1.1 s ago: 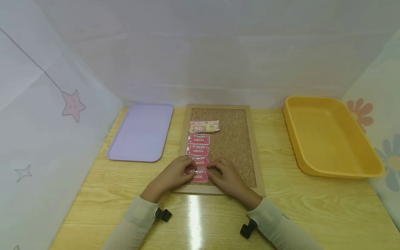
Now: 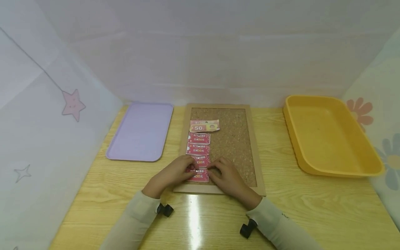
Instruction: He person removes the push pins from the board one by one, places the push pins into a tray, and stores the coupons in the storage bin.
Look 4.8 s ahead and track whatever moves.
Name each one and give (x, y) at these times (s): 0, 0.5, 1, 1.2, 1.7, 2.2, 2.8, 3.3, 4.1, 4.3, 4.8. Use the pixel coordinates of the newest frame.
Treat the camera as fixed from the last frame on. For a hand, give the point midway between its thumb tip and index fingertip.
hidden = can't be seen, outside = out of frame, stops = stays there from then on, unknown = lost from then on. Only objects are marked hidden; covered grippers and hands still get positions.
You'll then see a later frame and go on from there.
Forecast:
pink coupon: (198, 176) (198, 176) (198, 176) (198, 176) (198, 176) (198, 176) (198, 176) (198, 176) (198, 176) (201, 174) (210, 168)
small metal push pin: (197, 171) (197, 171) (197, 171) (197, 171) (197, 171) (197, 170) (197, 171) (197, 170) (198, 166) (198, 162) (190, 157)
left hand: (192, 171) (191, 171) (191, 171) (192, 171) (192, 171) (192, 171) (192, 171) (192, 171) (192, 167) (191, 164) (184, 157)
right hand: (202, 171) (202, 171) (203, 171) (202, 171) (202, 172) (202, 173) (203, 173) (204, 173) (205, 172) (208, 170) (217, 165)

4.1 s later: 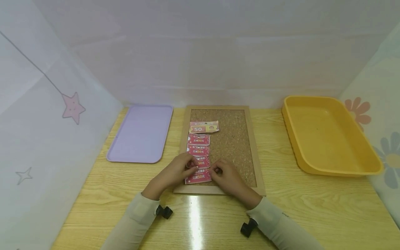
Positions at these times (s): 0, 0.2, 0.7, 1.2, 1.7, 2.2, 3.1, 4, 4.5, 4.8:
pink coupon: (198, 176) (201, 174) (210, 169) (231, 162) (255, 155) (267, 152) (303, 141) (319, 142) (321, 143) (323, 146)
small metal push pin: (198, 167) (197, 162) (190, 158) (178, 153) (171, 150) (163, 147) (153, 147) (151, 149) stops
left hand: (192, 167) (191, 165) (184, 158) (174, 154) (166, 151) (157, 148) (147, 147) (145, 148) stops
right hand: (205, 172) (207, 170) (217, 166) (240, 160) (265, 155) (277, 153) (314, 146) (328, 148) (332, 150) (335, 152)

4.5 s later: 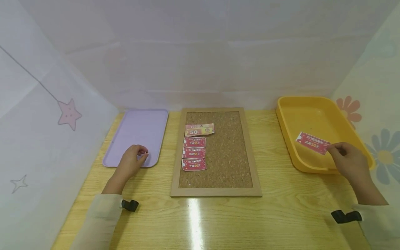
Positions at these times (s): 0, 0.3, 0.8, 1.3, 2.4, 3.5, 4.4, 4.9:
pink coupon: (313, 143) (315, 145) (313, 148) (311, 149) (307, 159) stops
left hand: (142, 154) (142, 155) (141, 157) (140, 158) (151, 148) (166, 148) (183, 150) (187, 151)
right hand: (324, 149) (327, 151) (323, 152) (320, 153) (293, 141) (248, 142) (226, 144) (220, 144)

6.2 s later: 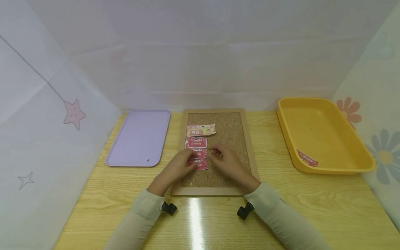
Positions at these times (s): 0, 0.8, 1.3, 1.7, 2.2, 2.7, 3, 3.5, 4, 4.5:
right hand: (204, 152) (201, 157) (201, 158) stops

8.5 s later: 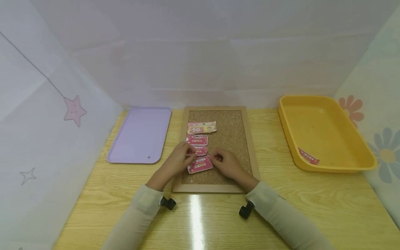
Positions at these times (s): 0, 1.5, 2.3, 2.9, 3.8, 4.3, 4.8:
pink coupon: (200, 165) (237, 148) (265, 143) (274, 139) (293, 135) (304, 135) (311, 138)
small metal push pin: (197, 153) (178, 149) (167, 147) (161, 146) (154, 146) (151, 147) (150, 149)
left hand: (190, 155) (172, 150) (161, 147) (155, 146) (148, 146) (145, 148) (143, 149)
right hand: (206, 158) (246, 145) (275, 141) (285, 138) (303, 136) (314, 137) (322, 140)

